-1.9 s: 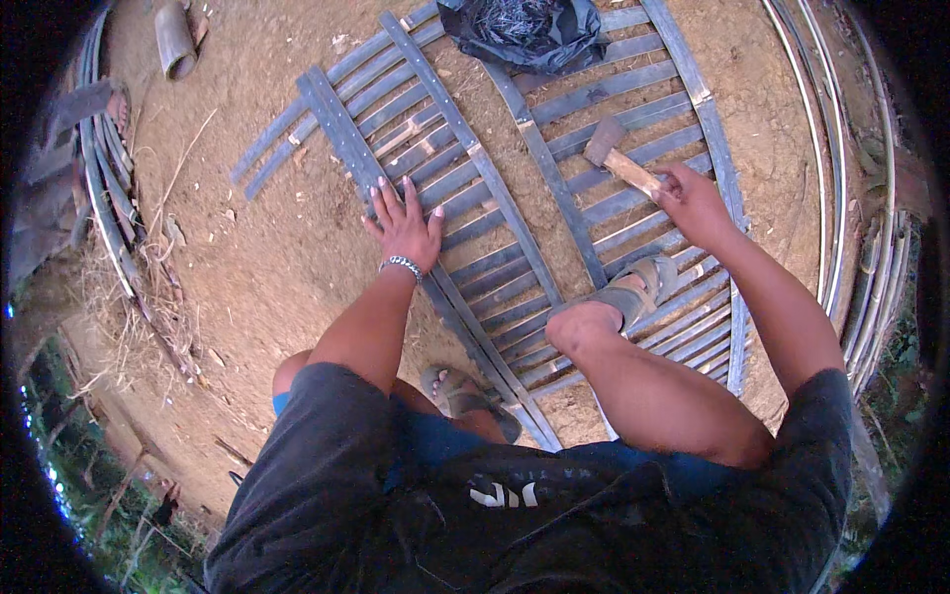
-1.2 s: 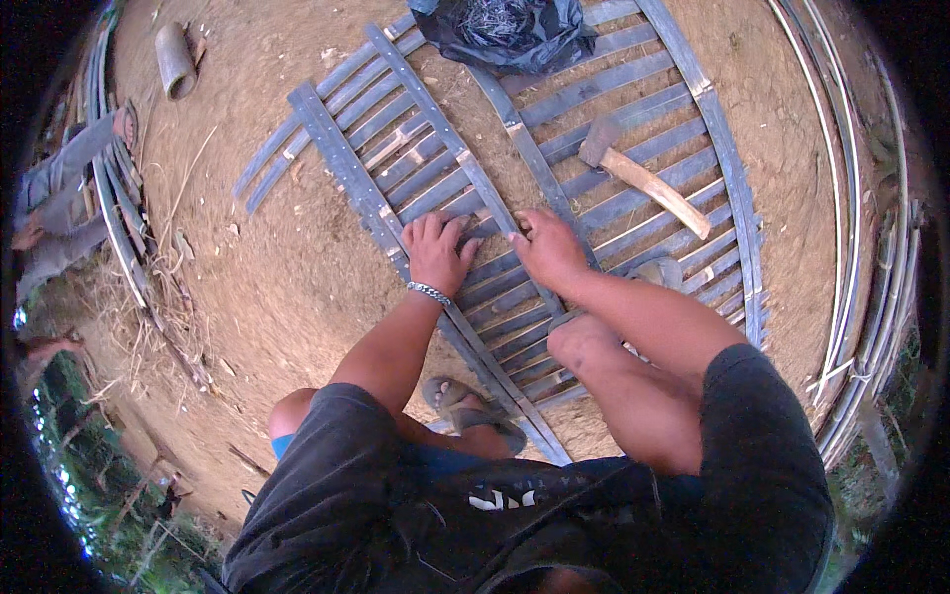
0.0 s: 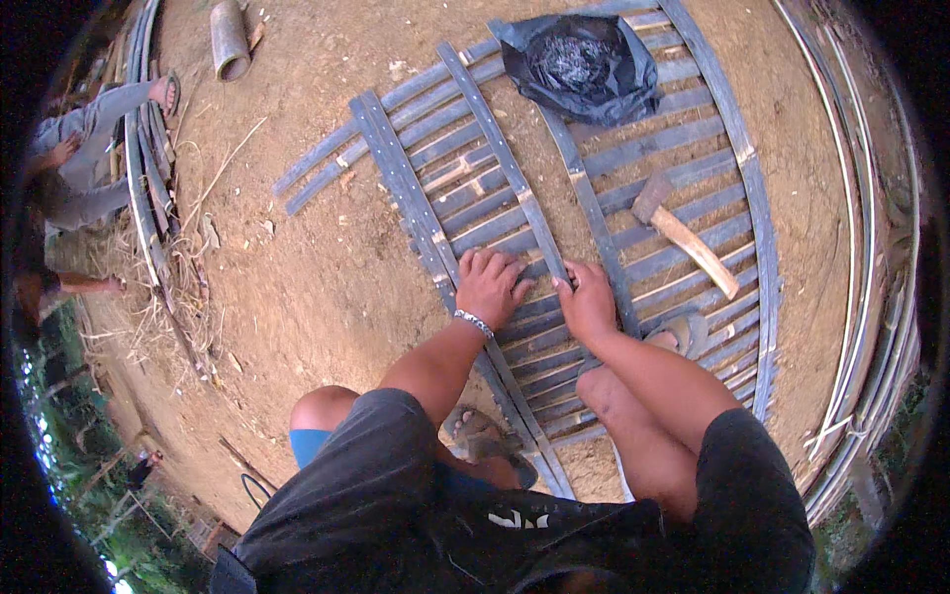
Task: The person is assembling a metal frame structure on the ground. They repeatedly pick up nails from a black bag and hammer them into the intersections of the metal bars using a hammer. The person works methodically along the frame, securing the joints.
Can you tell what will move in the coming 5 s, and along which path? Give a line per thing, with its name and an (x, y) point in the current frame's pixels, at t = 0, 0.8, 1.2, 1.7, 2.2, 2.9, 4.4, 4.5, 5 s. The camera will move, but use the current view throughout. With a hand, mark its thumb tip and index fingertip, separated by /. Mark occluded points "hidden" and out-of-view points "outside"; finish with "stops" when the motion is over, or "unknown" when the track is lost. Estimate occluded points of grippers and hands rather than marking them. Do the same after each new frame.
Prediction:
small metal nail: hidden hidden hidden hidden hidden hidden (567, 269) (565, 272) (557, 287)
left hand: (526, 284)/(522, 264) (532, 284)/(524, 266) (543, 284)/(536, 265) (542, 288)/(531, 261) (540, 295)/(528, 263) (544, 293)/(531, 261) (536, 289)/(534, 270) (550, 291)/(548, 271) (556, 293)/(554, 283)
right hand: (559, 284)/(566, 264) (567, 289)/(569, 264) (584, 290)/(586, 262) (582, 290)/(586, 263) (606, 75)/(599, 63) (623, 63)/(623, 66) (565, 274)/(574, 260) (565, 276)/(572, 261) (567, 292)/(569, 268)

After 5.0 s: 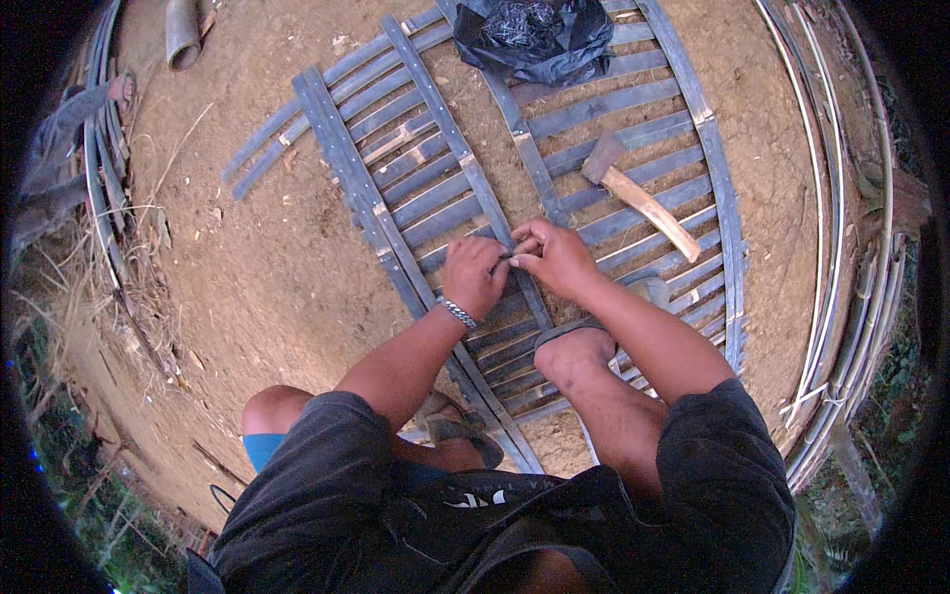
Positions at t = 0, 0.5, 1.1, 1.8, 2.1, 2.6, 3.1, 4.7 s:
wooden-handled hatchet: (640, 199) (640, 199) (640, 199) (635, 204) (589, 255) (577, 243) (567, 242) (641, 246)
small metal nail: (506, 257) (509, 235) stops
left hand: (506, 263)/(503, 253) (507, 240)/(503, 232) (502, 237)/(497, 232) stops
right hand: (517, 260)/(519, 236) (539, 249)/(545, 220) (547, 244)/(554, 223) (664, 248)/(667, 220) (626, 288)/(619, 262) (613, 274)/(603, 244) (609, 273)/(598, 244) (663, 298)/(664, 270)

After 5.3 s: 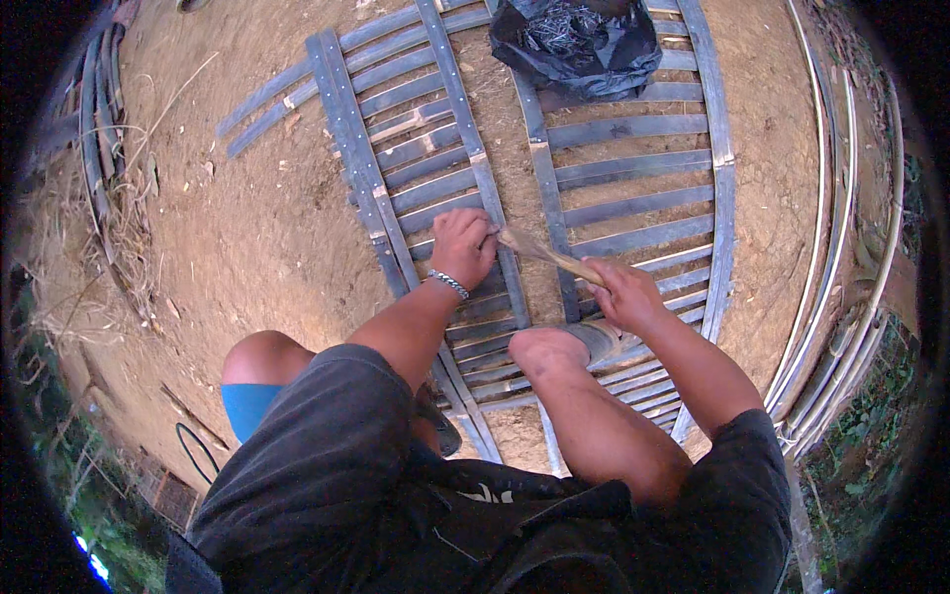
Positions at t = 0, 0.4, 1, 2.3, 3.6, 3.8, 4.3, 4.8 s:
wooden-handled hatchet: (552, 257) (553, 249) (554, 247) (595, 239) (576, 240) (577, 241) (584, 231) (550, 283)
left hand: (490, 240)/(487, 232) (491, 244)/(488, 233) (491, 239)/(487, 231) (461, 239)/(462, 205) (449, 250)/(445, 229) (447, 243)/(450, 221) (533, 146)/(528, 107) (535, 158)/(534, 112)
right hand: (593, 287)/(586, 259) (596, 282)/(586, 254) (595, 284)/(588, 257) (606, 281)/(612, 260) (594, 283)/(601, 259) (592, 287)/(601, 261) (593, 281)/(603, 256) (585, 298)/(579, 265)

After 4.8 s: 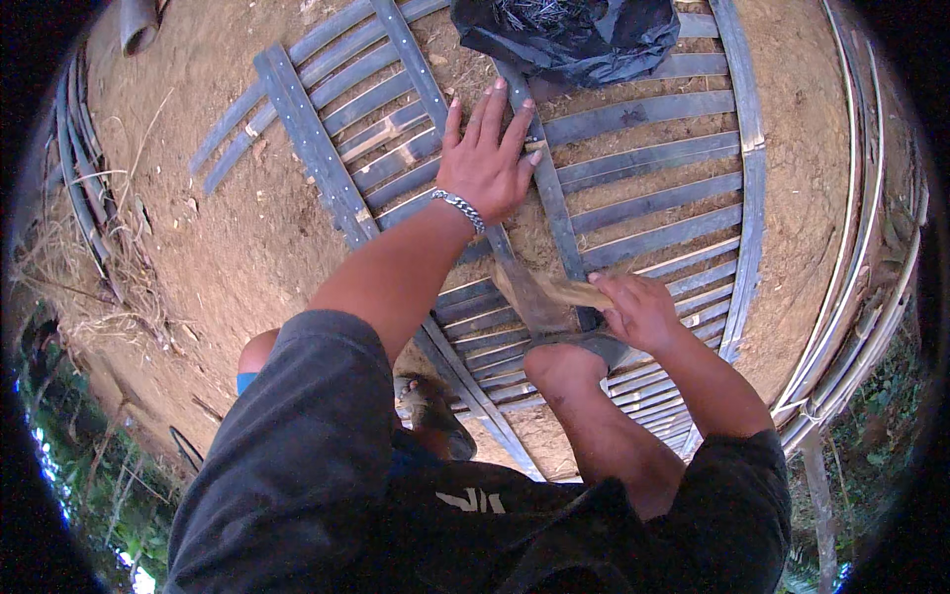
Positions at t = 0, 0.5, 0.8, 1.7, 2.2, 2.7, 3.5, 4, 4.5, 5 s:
wooden-handled hatchet: (561, 291) (558, 279) (556, 277) (551, 286) (560, 272) (679, 240) (653, 252) (643, 251) (633, 254) (630, 260)
right hand: (600, 304)/(592, 271) (607, 306)/(587, 271) (610, 310)/(589, 275) (603, 306)/(593, 282) (610, 294)/(602, 271) (680, 296)/(690, 278) (644, 309)/(651, 299) (633, 310)/(641, 301) (623, 315)/(634, 303) (620, 318)/(630, 305)

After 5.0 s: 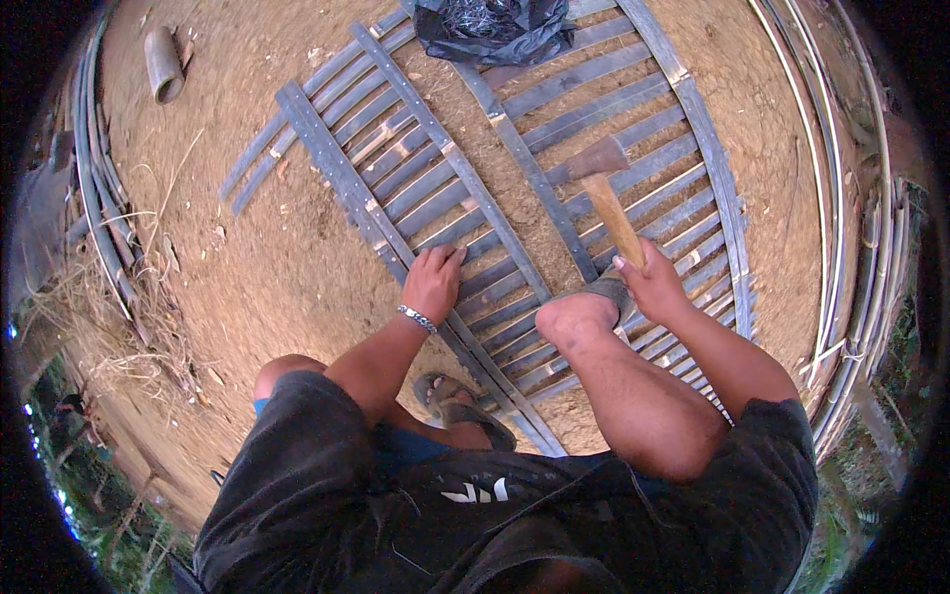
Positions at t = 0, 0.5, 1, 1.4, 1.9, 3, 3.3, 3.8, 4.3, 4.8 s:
wooden-handled hatchet: (610, 208) (609, 205) (609, 205) (614, 204) (649, 210) (646, 193) (638, 191) (625, 202) (613, 210) (612, 216)
small metal nail: hidden hidden hidden hidden hidden hidden (487, 225) (488, 236) (495, 245) (496, 244)
left hand: (455, 271)/(462, 249) (457, 270)/(460, 248) (456, 271)/(458, 247) (457, 267)/(461, 241) (462, 19)/(458, 14) (507, 70)/(500, 58) (488, 227)/(484, 219) (491, 240)/(488, 232) (492, 249)/(493, 243) (491, 245)/(492, 241)
right hand: (617, 262)/(624, 252) (616, 262)/(625, 253) (617, 261)/(625, 253) (622, 259)/(630, 252) (648, 265)/(652, 257) (642, 248)/(646, 242) (636, 248)/(637, 239) (624, 258)/(627, 251) (615, 267)/(621, 262) (615, 271)/(620, 266)

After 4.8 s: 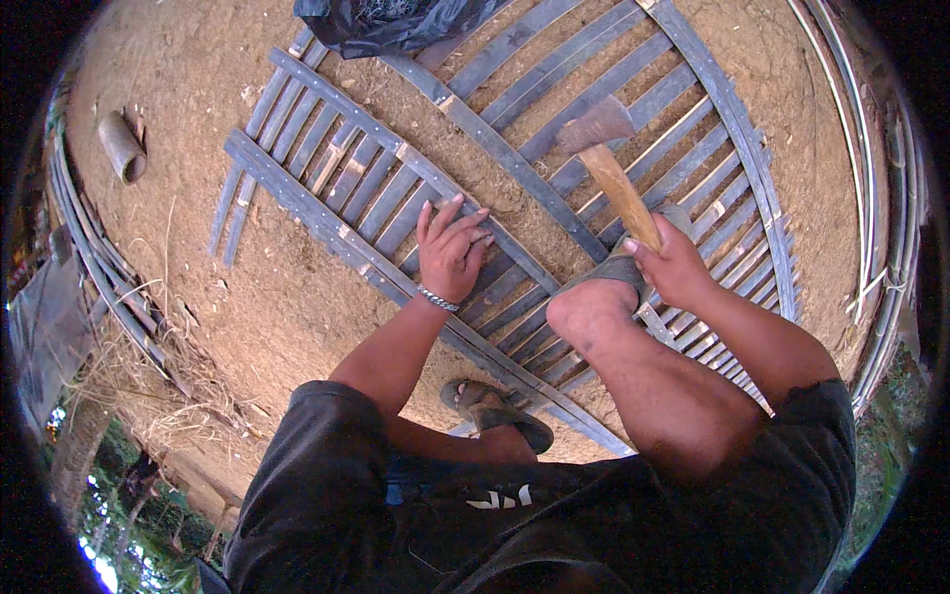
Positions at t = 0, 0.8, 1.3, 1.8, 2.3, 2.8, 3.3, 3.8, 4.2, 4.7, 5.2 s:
wooden-handled hatchet: (613, 180) (576, 236) (565, 260) (565, 252) (568, 234) (599, 192) (618, 203) (610, 236) (562, 273) (545, 268) (544, 250)
left hand: (484, 240)/(483, 237) (490, 240)/(488, 236) (492, 242)/(493, 237) (486, 245)/(491, 241) (489, 243)/(490, 241) (491, 238)/(491, 234) (458, 219)/(463, 200) (486, 127)/(442, 86) (489, 133)/(447, 90) stops
right hand: (627, 244)/(634, 235) (615, 267)/(615, 240) (631, 257)/(609, 234) (629, 242)/(599, 220) (634, 236)/(608, 211) (648, 222)/(639, 194) (665, 236)/(658, 208) (662, 253)/(644, 223) (631, 258)/(603, 234) (613, 248)/(585, 233) (612, 245)/(587, 229)

